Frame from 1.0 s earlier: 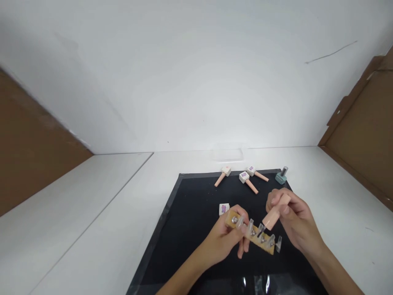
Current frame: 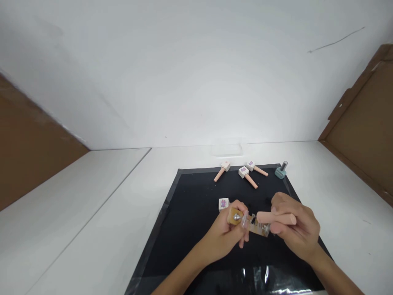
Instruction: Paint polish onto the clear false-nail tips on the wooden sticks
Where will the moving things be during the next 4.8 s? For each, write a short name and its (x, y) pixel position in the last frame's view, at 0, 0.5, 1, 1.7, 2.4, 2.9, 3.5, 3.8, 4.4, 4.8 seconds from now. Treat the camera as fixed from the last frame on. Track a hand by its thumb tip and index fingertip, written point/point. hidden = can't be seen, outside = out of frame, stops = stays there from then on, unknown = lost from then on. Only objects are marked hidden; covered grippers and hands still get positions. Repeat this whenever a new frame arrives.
peach polish brush cap: (276, 218) (280, 207) (275, 207) (281, 214) (279, 213) (281, 211) (275, 218) (272, 221) (278, 215) (282, 214)
left hand: (252, 218)/(245, 220) (251, 217)/(243, 219) (252, 216)/(244, 219) (251, 217)/(244, 219) (254, 219)/(246, 223) (254, 224)/(246, 224) (250, 227)/(247, 227) (249, 229)/(247, 227) (255, 227)/(246, 226) (255, 226)/(246, 226)
right hand: (272, 228)/(268, 218) (287, 201)/(277, 202) (277, 203)/(271, 205) (283, 214)/(276, 215) (281, 214)/(276, 215) (279, 212)/(275, 211) (274, 219)/(271, 222) (273, 220)/(270, 222) (276, 216)/(271, 217) (281, 216)/(274, 216)

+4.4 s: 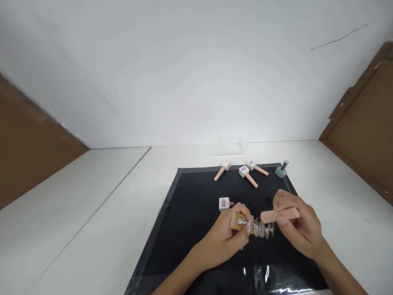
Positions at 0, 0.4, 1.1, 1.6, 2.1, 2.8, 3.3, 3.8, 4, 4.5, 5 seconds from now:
wooden stand with clear false-nail tips: (251, 225) (251, 225) (257, 247) (258, 246) (259, 245) (258, 243) (257, 238) (258, 237) (259, 237) (256, 228) (257, 230)
peach polish brush cap: (279, 215) (284, 214) (285, 208) (281, 224) (281, 226) (280, 223) (277, 225) (280, 210) (277, 209) (278, 212) (291, 213)
left hand: (256, 226)/(247, 225) (256, 226)/(247, 226) (249, 226)/(246, 226) (253, 226)/(249, 227) (253, 224)/(251, 226) (253, 223)/(248, 226) (252, 218)/(247, 222) (252, 219)/(247, 222) stops
right hand: (278, 216)/(272, 217) (283, 216)/(276, 217) (286, 209)/(286, 215) (282, 235)/(272, 241) (278, 233)/(270, 242) (274, 228)/(264, 234) (272, 226)/(266, 240) (272, 204)/(273, 213) (269, 202)/(272, 214) (262, 204)/(273, 219) (279, 203)/(282, 215)

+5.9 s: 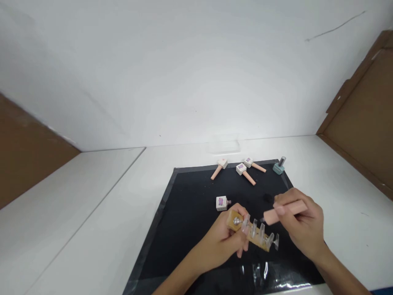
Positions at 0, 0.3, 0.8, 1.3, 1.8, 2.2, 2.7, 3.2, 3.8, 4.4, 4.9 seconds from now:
wooden stand with clear false-nail tips: (252, 232) (253, 232) (252, 231) (252, 230) (249, 229) (249, 231) (253, 240) (254, 243) (253, 244) stops
peach polish brush cap: (284, 212) (283, 216) (281, 207) (276, 217) (285, 217) (278, 224) (279, 221) (278, 223) (284, 225) (278, 222) (279, 223)
left hand: (253, 225)/(244, 226) (256, 228)/(245, 228) (255, 226)/(246, 227) (254, 225)/(246, 227) (253, 230)/(245, 230) (250, 235)/(247, 231) (247, 227)/(243, 229) (247, 225)/(243, 229) (246, 224)/(243, 228) (248, 224)/(247, 229) (245, 221)/(247, 228)
right hand: (269, 203)/(274, 218) (268, 203)/(275, 220) (267, 201)/(274, 217) (265, 205)/(274, 222) (269, 206)/(275, 222) (265, 211)/(273, 226) (277, 226)/(269, 223) (277, 232)/(267, 224) (279, 231)/(269, 223) (272, 228)/(267, 227) (265, 222)/(266, 224)

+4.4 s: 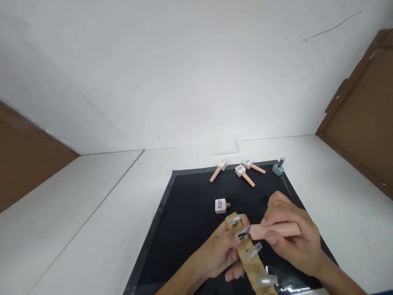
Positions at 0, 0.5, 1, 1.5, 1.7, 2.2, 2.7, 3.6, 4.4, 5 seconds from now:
wooden stand with clear false-nail tips: (250, 256) (248, 255) (248, 253) (246, 256) (246, 258) (246, 261) (248, 262) (251, 250) (249, 246) (247, 213)
peach polish brush cap: (274, 230) (275, 232) (277, 232) (276, 234) (278, 233) (280, 231) (289, 232) (282, 230) (287, 225) (281, 179)
left hand: (244, 230)/(244, 236) (241, 228)/(244, 234) (240, 228)/(243, 234) (239, 231)/(243, 237) (239, 233)/(241, 239) (240, 238)/(242, 242) (246, 248)/(242, 250) (252, 256)/(245, 251) (249, 252)/(246, 247) (239, 213)/(239, 205)
right hand: (267, 237)/(263, 235) (261, 230)/(261, 233) (261, 229)/(264, 235) (263, 229)/(263, 237) (265, 226)/(265, 236) (275, 232)/(269, 235) (286, 236)/(275, 238) (272, 227)/(274, 236) (268, 215)/(276, 233) (274, 180)/(266, 174)

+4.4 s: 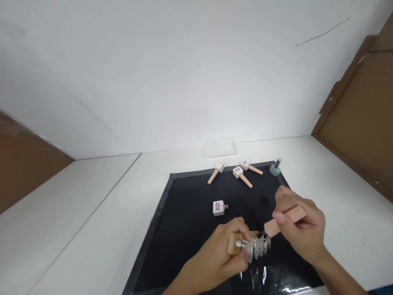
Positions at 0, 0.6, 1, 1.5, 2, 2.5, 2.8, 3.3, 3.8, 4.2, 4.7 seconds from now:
wooden stand with clear false-nail tips: (249, 245) (246, 210) (242, 200) (255, 225) (253, 230) stops
peach polish brush cap: (285, 220) (278, 177) (270, 183) (277, 211) (280, 215) (271, 203) (264, 228) (258, 253) (250, 249) (249, 249) (249, 245)
open white square polish bottle with purple label: (219, 207) (219, 207) (217, 213) (216, 220) (215, 211) (210, 219) (206, 226) (207, 228) (206, 230) (206, 228) (207, 227)
left hand: (249, 251)/(246, 246) (238, 212)/(238, 204) (239, 211)/(236, 196) (213, 222)/(213, 203) (221, 221)/(214, 212) (213, 223)/(224, 210) (196, 236)/(226, 213) (194, 232)/(228, 213) (191, 235)/(226, 214) (190, 234)/(227, 212) (193, 234)/(227, 209)
right hand: (266, 212)/(274, 229) (272, 179)/(264, 173) (255, 207)/(260, 186) (267, 232)/(271, 213) (281, 248)/(269, 216) (266, 204)/(262, 216) (264, 233)/(255, 227) (259, 246)/(242, 267) (246, 244)/(233, 257) (243, 247)/(231, 256) (246, 243)/(234, 254)

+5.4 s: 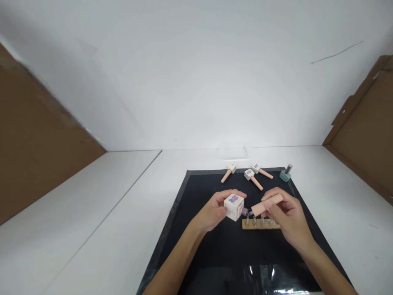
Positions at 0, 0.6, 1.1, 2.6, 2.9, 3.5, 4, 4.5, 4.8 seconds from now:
wooden stand with clear false-nail tips: (262, 224) (262, 224) (262, 224) (262, 224) (262, 224) (262, 224) (262, 224) (266, 222) (265, 209)
peach polish brush cap: (267, 205) (270, 199) (276, 205) (269, 200) (270, 199) (287, 188) (296, 183) (297, 177) (287, 180)
open white square polish bottle with purple label: (234, 206) (234, 200) (237, 199) (241, 203) (240, 199) (231, 203) (236, 202) stops
left hand: (224, 211)/(245, 198) (235, 212)/(242, 194) (245, 212)/(240, 194) (247, 222)/(245, 198) (248, 212)/(243, 195) (233, 210)/(233, 200) (242, 240)/(242, 225) (266, 233)/(255, 221) (266, 218)/(250, 213)
right hand: (260, 200)/(263, 204) (269, 192)/(269, 204) (273, 204)/(271, 203) (265, 192)/(266, 201) (270, 190)/(268, 199) (286, 182)/(284, 188) (294, 177)/(292, 182) (295, 173)/(296, 179) (289, 174)/(291, 184)

